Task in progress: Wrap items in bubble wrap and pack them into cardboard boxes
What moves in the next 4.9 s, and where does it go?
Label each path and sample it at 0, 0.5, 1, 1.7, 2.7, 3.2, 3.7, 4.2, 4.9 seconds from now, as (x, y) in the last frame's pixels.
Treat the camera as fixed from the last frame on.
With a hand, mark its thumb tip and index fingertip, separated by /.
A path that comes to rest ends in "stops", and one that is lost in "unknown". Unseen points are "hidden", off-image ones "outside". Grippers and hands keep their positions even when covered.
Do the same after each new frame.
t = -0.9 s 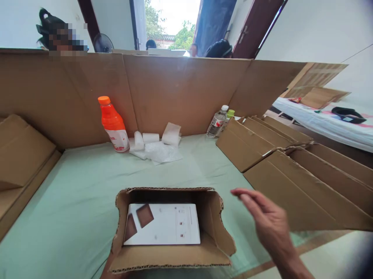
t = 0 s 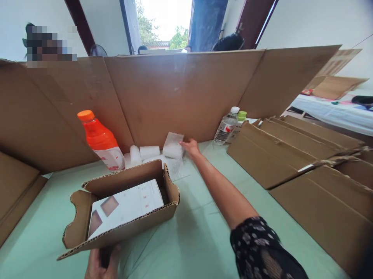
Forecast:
cardboard box with white carton: (122, 209) (122, 208) (121, 210) (128, 199) stops
bubble wrap sheet: (174, 144) (202, 195) (209, 245) (209, 245) outside outside outside outside outside
bubble wrap sheet: (173, 153) (173, 153) (173, 153) (188, 160) (214, 276) outside (209, 240) (192, 230) (197, 232)
left hand: (115, 242)/(105, 232) (115, 245)/(109, 234) (115, 242)/(103, 224) (111, 260)/(96, 243) outside outside outside outside (188, 253)/(186, 255)
right hand: (179, 142)/(181, 140) (220, 201)/(215, 201) (199, 216)/(186, 197) (195, 158)/(195, 154) outside (208, 237)/(203, 232) (215, 212)/(209, 197) (201, 217)/(194, 210) (208, 204)/(202, 193)

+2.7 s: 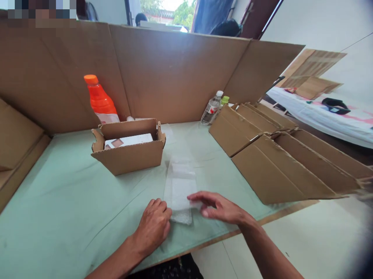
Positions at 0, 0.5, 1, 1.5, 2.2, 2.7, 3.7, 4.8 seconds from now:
bubble wrap sheet: (177, 198) (170, 216) (161, 236) (150, 227) (168, 204) (162, 200) (173, 183) (165, 195)
bubble wrap sheet: (184, 192) (182, 204) (185, 180) (175, 175) (178, 177) (175, 175) (173, 183) (165, 195)
left hand: (162, 217)/(168, 220) (154, 235)/(162, 236) (158, 207)/(157, 207) (141, 222)/(134, 224) (169, 182)/(168, 184) (168, 180)/(167, 176) (159, 188)/(163, 177) (154, 211)/(156, 196)
right hand: (202, 208)/(192, 197) (184, 177)/(182, 175) (192, 163)/(189, 155) (182, 165)/(178, 162) (188, 162)/(186, 155) (189, 164)/(187, 156) (183, 195)/(180, 186) (172, 222)/(164, 216)

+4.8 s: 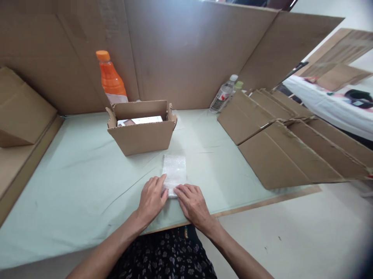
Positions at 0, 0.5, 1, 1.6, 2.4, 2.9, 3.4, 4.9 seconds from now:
cardboard box with white carton: (142, 127) (142, 127) (142, 127) (142, 127) (145, 124) (141, 119) (169, 124) outside
bubble wrap sheet: (174, 175) (176, 180) (160, 196) (160, 196) (166, 118) (166, 118) (166, 118) hidden
bubble wrap sheet: (174, 175) (176, 180) (160, 196) (160, 196) (166, 118) (166, 118) (166, 118) hidden
left hand: (163, 189)/(165, 177) (166, 182)/(168, 175) (162, 197)/(161, 184) (158, 208)/(158, 182) (123, 133)/(126, 113) (117, 140)/(112, 120) (145, 145)/(137, 132) outside
right hand: (180, 198)/(173, 193) (178, 196)/(173, 189) (171, 198)/(169, 189) (166, 197)/(162, 189) (169, 116)/(169, 118) (181, 107)/(181, 112) (184, 138)/(187, 139) (19, 158)/(11, 142)

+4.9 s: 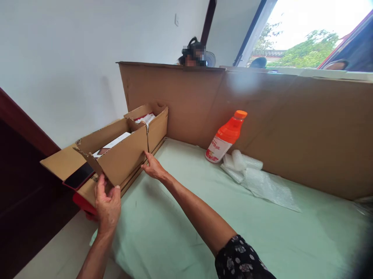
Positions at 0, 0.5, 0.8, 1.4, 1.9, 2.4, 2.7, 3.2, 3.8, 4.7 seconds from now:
cardboard box with purple tissue packs: outside outside outside outside (270, 245) (214, 207) (218, 208) (224, 206) (266, 196) (270, 200)
bubble wrap sheet: (259, 183) (259, 183) (259, 183) (259, 183) (259, 183) (259, 183) (266, 181) (302, 255) (298, 255) (256, 271)
right hand: (141, 166)/(141, 151) (179, 217)/(176, 205) outside outside outside (283, 198)/(282, 192) (282, 176)/(281, 176) outside (304, 242)/(296, 221) outside

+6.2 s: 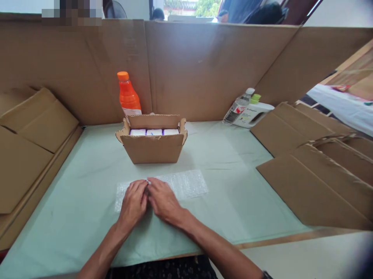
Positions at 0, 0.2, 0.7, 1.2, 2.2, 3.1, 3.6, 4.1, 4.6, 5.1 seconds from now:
cardboard box with purple tissue packs: (153, 139) (153, 139) (153, 139) (153, 139) (153, 139) (153, 139) (153, 139) (153, 139) (160, 136) (117, 154)
bubble wrap sheet: (163, 189) (162, 188) (170, 188) (159, 193) (163, 189) (152, 156) (156, 133) (156, 133) (161, 128) (161, 128)
left hand: (141, 192)/(148, 184) (140, 194)/(144, 186) (134, 197)/(138, 189) (150, 193)/(152, 184) (146, 190)/(152, 186) (122, 164)/(116, 149) (137, 134)/(140, 132) (140, 127)/(143, 130) (143, 145)/(140, 136) (98, 179)/(77, 172)
right hand: (154, 195)/(147, 185) (179, 196)/(174, 185) (203, 177)/(205, 180) (167, 199)/(165, 188) (187, 178)/(187, 181) (181, 151)/(185, 134) (173, 132)/(172, 130) (169, 130)/(163, 130) (180, 146)/(182, 139) (148, 157)/(149, 152)

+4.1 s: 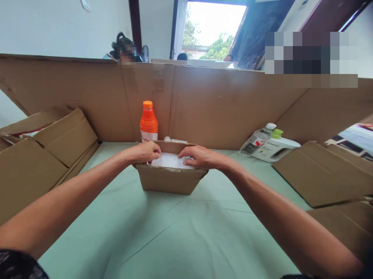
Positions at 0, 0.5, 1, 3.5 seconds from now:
cardboard box with purple tissue packs: (171, 170) (176, 167) (132, 184) (88, 144)
bubble wrap sheet: (171, 161) (82, 143) stops
cardboard box with red snack bags: (347, 225) (347, 225) (347, 225) (334, 246)
left hand: (156, 154)/(159, 157) (156, 173)/(153, 162) (104, 210)/(84, 197) (142, 228)/(139, 214)
right hand: (185, 160)/(179, 159) (195, 179)/(197, 170) (162, 190)/(162, 182) (301, 234)/(300, 232)

